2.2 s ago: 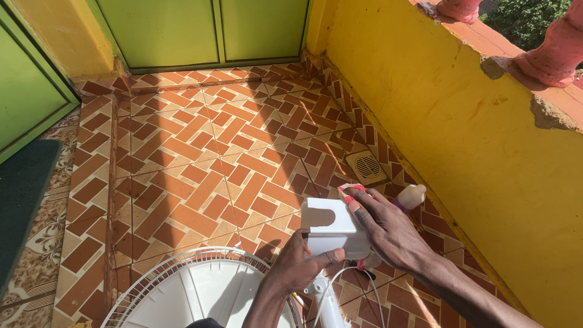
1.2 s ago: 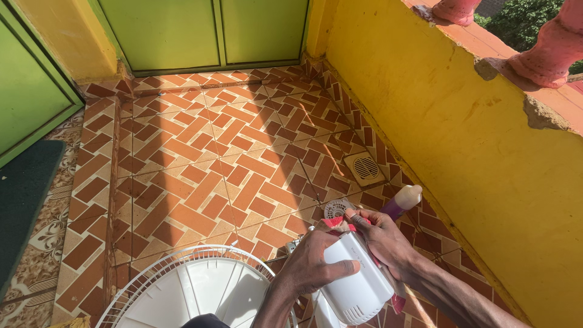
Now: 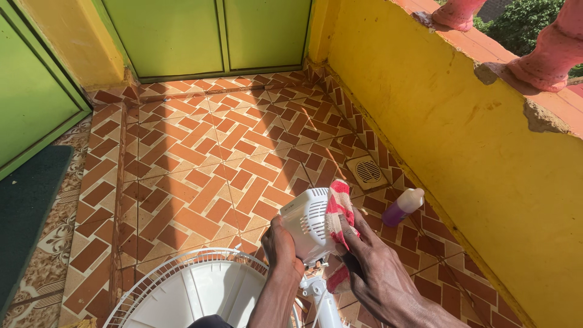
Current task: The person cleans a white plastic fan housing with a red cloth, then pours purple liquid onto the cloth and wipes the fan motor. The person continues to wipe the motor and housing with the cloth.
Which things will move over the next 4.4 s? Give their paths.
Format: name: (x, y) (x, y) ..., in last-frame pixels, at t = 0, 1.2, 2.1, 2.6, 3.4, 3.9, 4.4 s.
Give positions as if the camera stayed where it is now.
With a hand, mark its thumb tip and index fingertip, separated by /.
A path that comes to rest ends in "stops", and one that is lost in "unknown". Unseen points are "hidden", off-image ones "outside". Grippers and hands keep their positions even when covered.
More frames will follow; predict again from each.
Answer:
white plastic fan housing: (310, 224) (305, 204) (310, 192) (317, 196) (313, 206) (317, 204) (321, 206)
red and white cloth: (340, 214) (329, 193) (310, 225) (345, 230) (357, 218) (343, 231) (330, 245)
left hand: (276, 216)/(289, 216) (299, 206)/(324, 196) (281, 200)/(305, 195) (319, 214)/(335, 207) (310, 213)/(323, 204) (315, 216)/(332, 212) (303, 211)/(337, 216)
right hand: (344, 255)/(331, 214) (328, 244)/(323, 220) (342, 269)/(316, 249) (343, 229)/(339, 208) (350, 203)/(360, 201) (338, 221)/(345, 213) (331, 251)/(326, 228)

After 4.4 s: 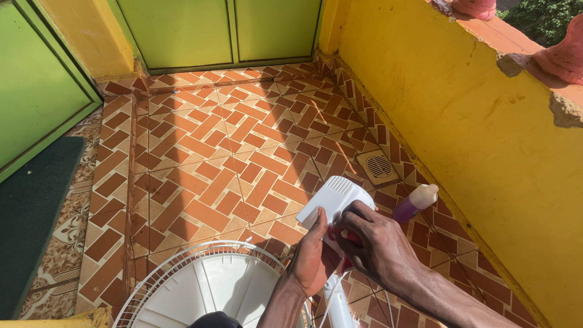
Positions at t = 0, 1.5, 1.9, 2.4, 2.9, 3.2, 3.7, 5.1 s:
white plastic fan housing: (335, 202) (343, 222) (348, 245) (321, 222) (275, 205) (263, 209) (233, 268) (237, 326)
red and white cloth: (344, 242) hidden (380, 243) (358, 237) (300, 241) (281, 269) (267, 318) outside
left hand: (317, 207)/(351, 213) (346, 260)/(351, 260) (345, 247)/(344, 254) (286, 206)/(299, 200) (238, 207)/(260, 200) (256, 204)/(257, 209) (216, 246)/(211, 254) (260, 254)/(271, 245)
right hand: (346, 249)/(341, 225) (336, 246)/(320, 212) (364, 205)/(349, 215) (358, 196)/(337, 193) (285, 235)/(290, 226) (268, 263)/(266, 266) (259, 318)/(254, 308) (279, 327)/(279, 313)

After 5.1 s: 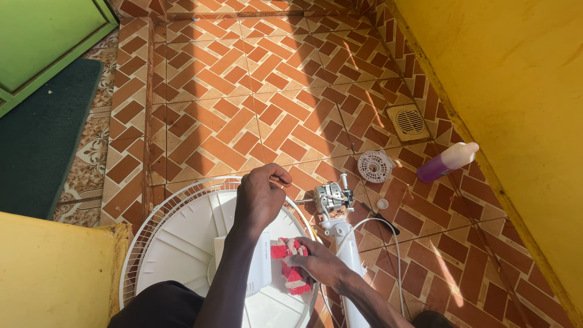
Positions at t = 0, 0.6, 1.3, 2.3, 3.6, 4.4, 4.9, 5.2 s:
red and white cloth: (291, 264) (292, 260) (314, 246) (374, 192) (378, 185) (367, 172) (394, 180) (380, 170)
bottle of purple liquid: (447, 162) (447, 162) (447, 162) (447, 162) (454, 154) (440, 155) (486, 129) (472, 120)
left hand: (275, 189)/(286, 181) (295, 153)/(289, 182) (339, 179)/(318, 171) (380, 191)/(379, 178) (371, 172)/(378, 168) (356, 152)/(369, 152) (408, 177)/(410, 161) (384, 167)/(386, 150)
right hand: (287, 260)/(287, 248) (290, 251)/(291, 251) (318, 220)/(311, 225) (382, 175)/(375, 159) (436, 152)/(463, 134) (432, 181)/(426, 130) (423, 183)/(400, 127) (414, 171)/(394, 117)

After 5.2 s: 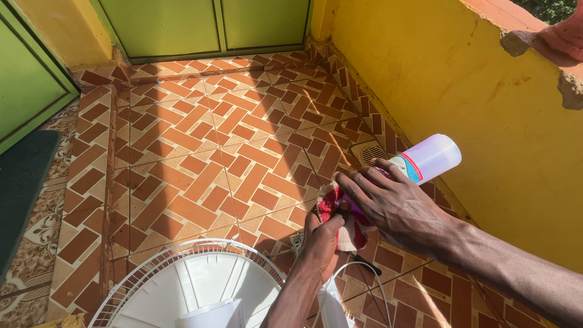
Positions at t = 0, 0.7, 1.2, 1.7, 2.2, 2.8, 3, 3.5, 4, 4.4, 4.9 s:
red and white cloth: (341, 219) (329, 217) (323, 216) (322, 213) (327, 216) (331, 220) (336, 224) (340, 228) (329, 222) (327, 219) (332, 228)
bottle of purple liquid: (405, 171) (385, 171) (402, 159) (414, 159) (423, 146) (419, 146) (420, 135) (415, 144) (423, 158) (418, 163) (400, 155)
left hand: (343, 216)/(344, 198) (325, 198)/(330, 191) (290, 188)/(322, 182) (285, 185)/(319, 182) (288, 189)/(322, 186) (288, 189)/(331, 190) (292, 190)/(338, 194) (294, 191)/(345, 198) (279, 192)/(330, 194) (278, 190)/(327, 189) (286, 194)/(330, 196)
right hand: (371, 217)/(343, 170) (375, 180)/(372, 173) (381, 174)/(389, 154) (400, 164)/(402, 156) (398, 156)/(408, 141) (386, 163)/(398, 143) (386, 153)/(403, 133) (380, 159)/(393, 141) (387, 176)/(398, 157) (380, 181)/(388, 166) (368, 173)/(373, 158)

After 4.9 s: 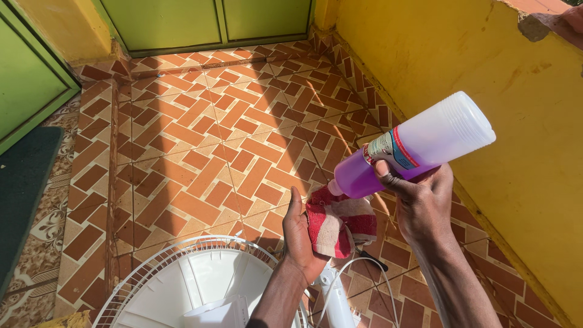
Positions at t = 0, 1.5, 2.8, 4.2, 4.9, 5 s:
red and white cloth: (339, 223) (328, 203) (357, 309) (376, 319) (394, 311) (396, 304)
bottle of purple liquid: (412, 148) (415, 212) (433, 209) stops
fan motor on white stand: (327, 275) (327, 275) (315, 256) (342, 231) (332, 229) (337, 227)
left hand: (291, 189)/(337, 191) (292, 193)/(318, 181) (317, 261)/(327, 282) (345, 242)/(361, 248) (350, 237)/(348, 251) (357, 237)/(347, 246)
right hand: (377, 166)/(383, 151) (400, 182)/(424, 158) (331, 297)/(341, 297) (373, 305)/(332, 282) (383, 298)/(363, 278) (387, 297)/(372, 277)

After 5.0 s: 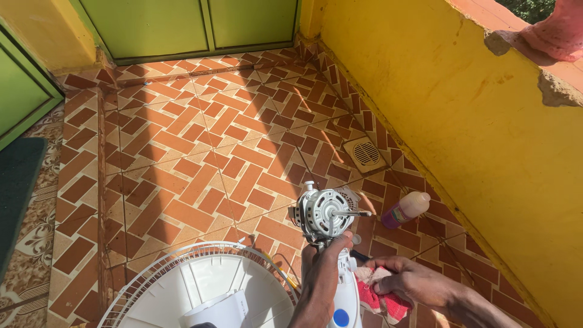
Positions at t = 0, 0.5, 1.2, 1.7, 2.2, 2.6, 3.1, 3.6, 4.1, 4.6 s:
red and white cloth: (381, 294) (430, 245) (399, 229) (393, 229) (418, 234) (377, 260) (364, 270) stops
bottle of purple liquid: (405, 210) (405, 210) (405, 210) (405, 210) (405, 210) (405, 210) (414, 207) (406, 219) (424, 245) (422, 251)
fan motor on white stand: (326, 226) (330, 232) (327, 234) (322, 234) (308, 229) (305, 231) (302, 235) (294, 233) (294, 228) (279, 223)
left hand: (345, 235)/(336, 244) (356, 238)/(347, 248) (352, 249)/(350, 261) (346, 250)/(343, 256) (335, 240)/(330, 248) (329, 248)/(328, 256) (330, 249)/(322, 259) (322, 247)/(313, 260) (318, 245)/(316, 253) (304, 236)/(299, 242)
right hand: (375, 290)/(361, 273) (436, 253)/(416, 219) (387, 236)/(393, 217) (372, 227)/(393, 225) (406, 224)/(413, 207) (375, 261)/(374, 246) (399, 221)/(411, 223) (388, 213)/(390, 200) (423, 196)/(392, 203) (427, 226)/(384, 215)

